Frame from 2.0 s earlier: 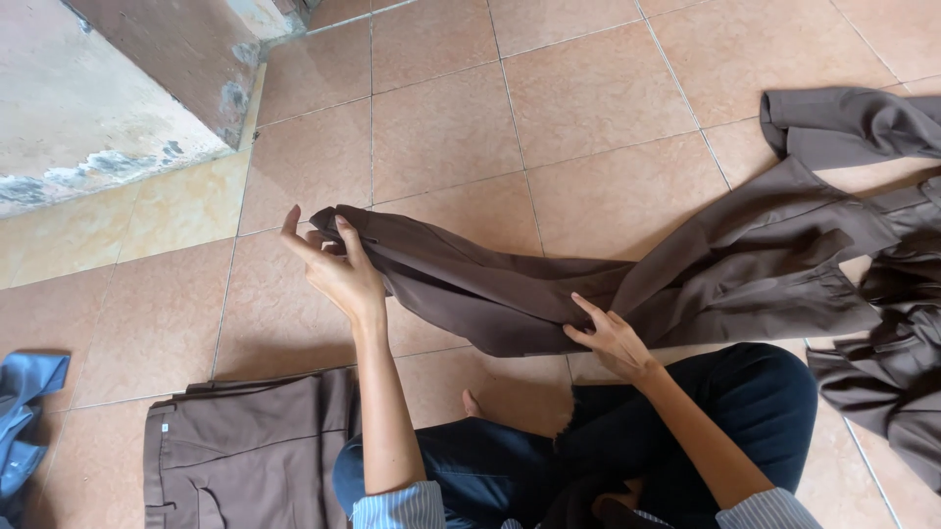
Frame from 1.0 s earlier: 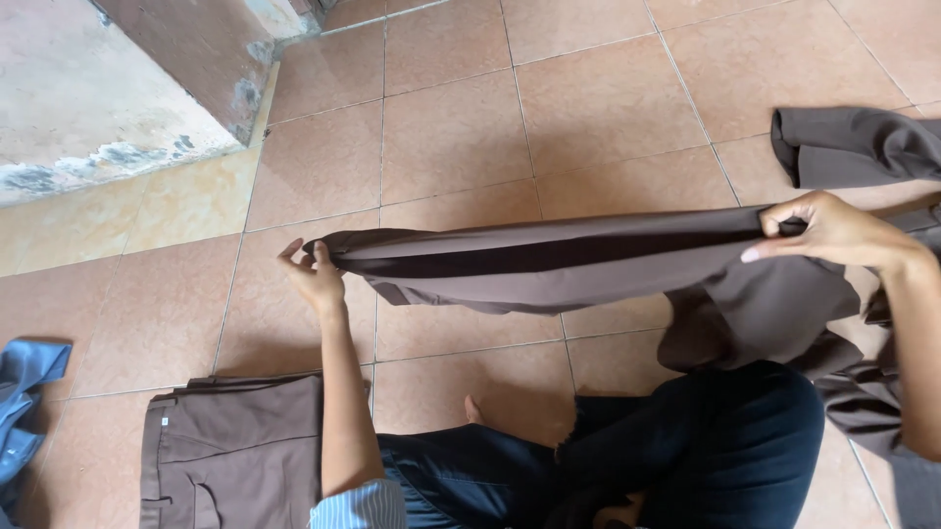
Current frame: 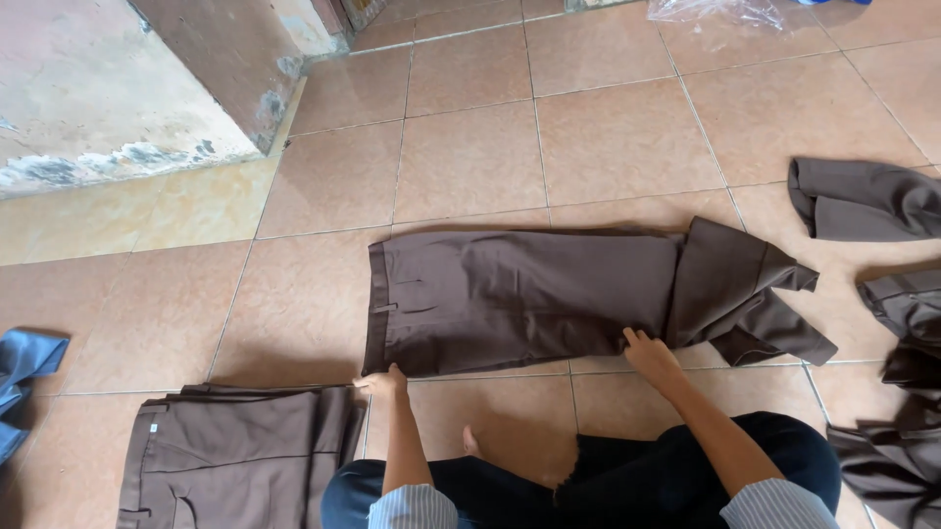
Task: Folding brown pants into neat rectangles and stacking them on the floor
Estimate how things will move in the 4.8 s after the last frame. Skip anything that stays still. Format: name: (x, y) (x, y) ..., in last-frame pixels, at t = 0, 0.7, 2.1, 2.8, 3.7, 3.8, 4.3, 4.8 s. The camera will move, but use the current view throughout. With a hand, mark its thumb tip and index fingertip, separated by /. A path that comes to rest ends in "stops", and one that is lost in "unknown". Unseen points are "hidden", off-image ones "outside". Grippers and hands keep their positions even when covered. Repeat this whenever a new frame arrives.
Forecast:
brown pants: (573, 297) (555, 280) (545, 285) (519, 292) (518, 291) (519, 291) (535, 291) (594, 279)
left hand: (393, 361)/(349, 382) (532, 346)/(505, 326) (457, 262)/(459, 267) (581, 301)/(557, 294) (626, 311)/(622, 304) (623, 307)/(613, 292) (645, 300)/(640, 293) (473, 347)/(458, 367)
right hand: (638, 348)/(640, 356) (741, 279)/(777, 298) (717, 272)/(741, 277) (664, 307)/(678, 256) (685, 290)/(683, 276) (712, 281)/(710, 271) (666, 273)/(651, 271) (877, 148)/(898, 164)

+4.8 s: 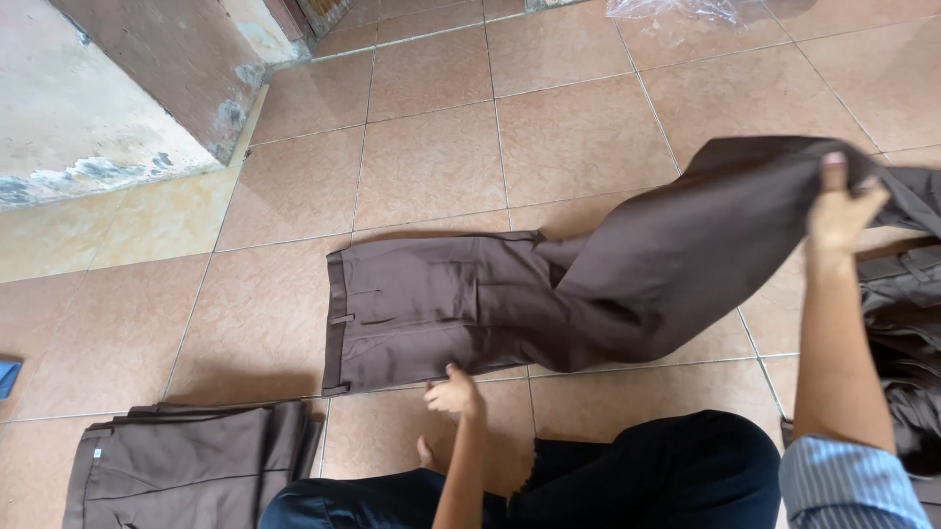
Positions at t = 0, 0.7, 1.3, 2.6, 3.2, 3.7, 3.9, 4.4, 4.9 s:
brown pants: (566, 294) (571, 295) (552, 313) (563, 310) (556, 300) (560, 296) (565, 291) (568, 294) (578, 298)
left hand: (446, 366)/(432, 387) (382, 363)/(383, 370) (341, 379)/(325, 411) (461, 343)/(423, 344) (463, 341)/(424, 342) stops
right hand: (835, 157)/(859, 172) (734, 306)/(742, 324) (744, 341)/(764, 366) (642, 248)/(636, 228) (688, 227)/(712, 222) (798, 273)/(789, 276) (808, 246)/(807, 235) (658, 254)/(661, 231) (775, 285)/(804, 266)

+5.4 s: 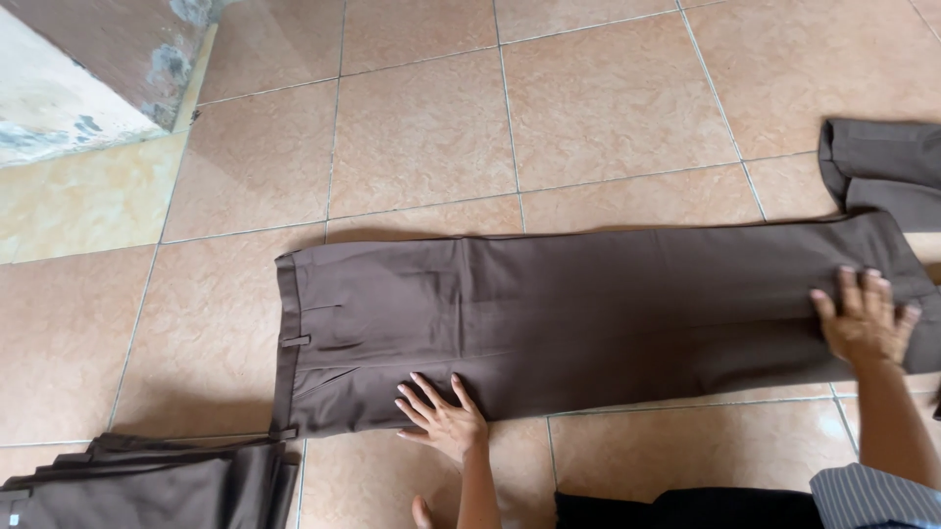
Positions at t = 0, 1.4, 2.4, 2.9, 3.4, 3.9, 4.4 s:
brown pants: (595, 323) (571, 327) (579, 323) (586, 329) (590, 324) (587, 320) (576, 318)
left hand: (456, 378)/(411, 376) (376, 368)/(348, 335) (329, 416)/(322, 462) (294, 364)/(269, 366) (448, 359)/(419, 327) (337, 376)/(299, 368) (491, 368)/(470, 343)
right hand: (816, 294)/(851, 269) (486, 390)/(480, 357) (488, 387)/(484, 355) (488, 388)/(483, 359) (489, 385)/(480, 356) (487, 383)/(478, 355) (496, 381)/(487, 353)

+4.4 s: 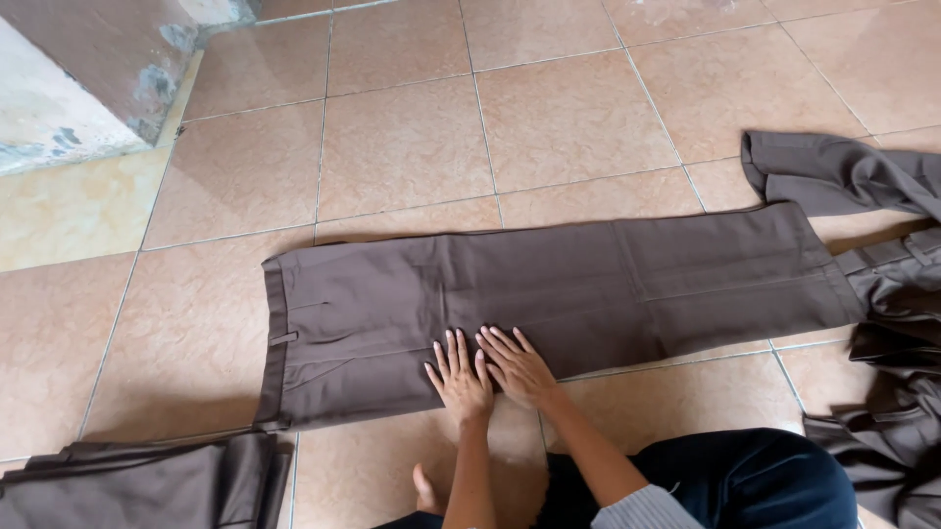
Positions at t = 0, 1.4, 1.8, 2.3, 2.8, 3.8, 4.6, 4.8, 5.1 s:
brown pants: (559, 301) (541, 305) (539, 303) (463, 316) (446, 321) (574, 340) (517, 334) (509, 341) (500, 340)
left hand: (483, 354)/(461, 332) (480, 353)/(453, 332) (476, 353)/(447, 331) (478, 252)/(495, 265) (465, 291)/(433, 267) (600, 309)/(607, 297) (437, 300)/(427, 293) (413, 316)/(408, 313) (419, 320)/(380, 334)
right hand: (487, 365)/(477, 340) (821, 301)/(842, 312) (806, 247)/(807, 240) (534, 323)/(530, 306) (607, 310)/(614, 284) (696, 269)/(696, 249) (567, 318)/(569, 290) (563, 324)/(567, 293) (573, 302)/(590, 280)

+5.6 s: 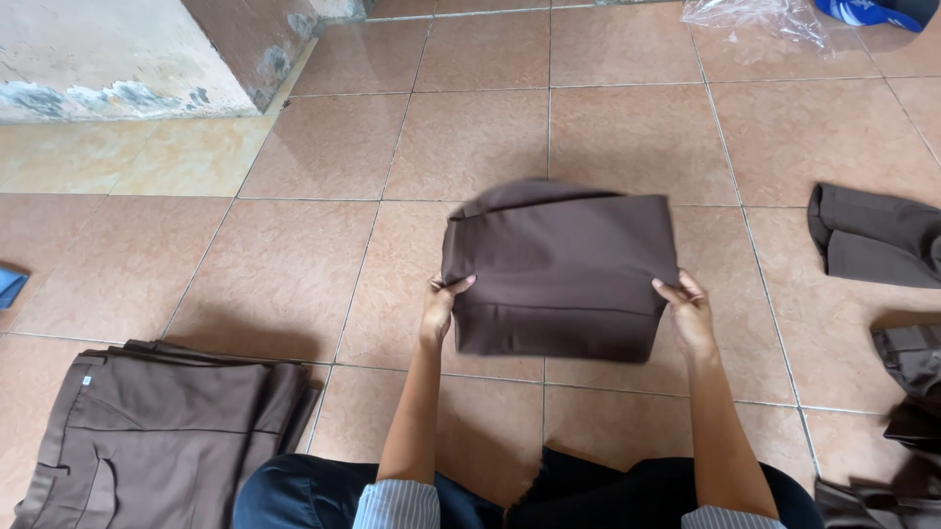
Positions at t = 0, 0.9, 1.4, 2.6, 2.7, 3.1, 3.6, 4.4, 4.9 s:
brown pants: (559, 275) (559, 326) (558, 331) (189, 394) (142, 426) (94, 480) (172, 486) (172, 484) (171, 492)
stack of folded brown pants: (162, 438) (162, 438) (162, 438) (162, 438) (162, 438) (162, 438) (162, 438) (133, 521) (138, 527)
left hand: (471, 281)/(463, 271) (546, 343)/(540, 310) (473, 340)/(445, 325) (78, 383)/(72, 351) (23, 412)/(16, 380) outside outside outside outside
right hand: (653, 285)/(660, 264) (549, 347)/(543, 320) (631, 324)/(657, 309) (261, 391)/(275, 366) (213, 419)/(226, 391) (154, 497)/(173, 465) outside/(277, 482) (256, 522)/(273, 486) (267, 508)/(283, 468)

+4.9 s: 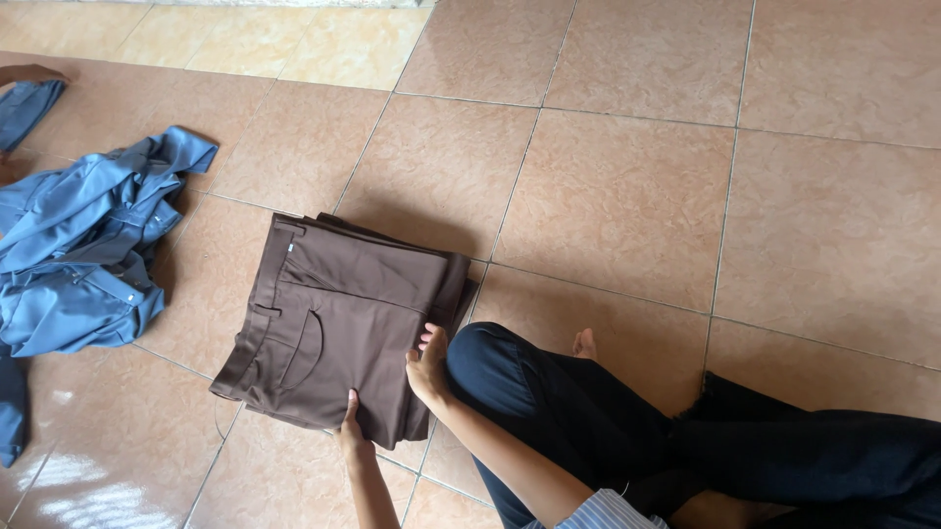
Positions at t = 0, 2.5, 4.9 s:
brown pants: (338, 326) (392, 395) hidden
stack of folded brown pants: (353, 338) (445, 424) hidden
left hand: (349, 394)/(348, 401) (366, 354)/(353, 341) (571, 290)/(552, 276)
right hand: (413, 354)/(427, 325) (400, 367)/(396, 372) unknown

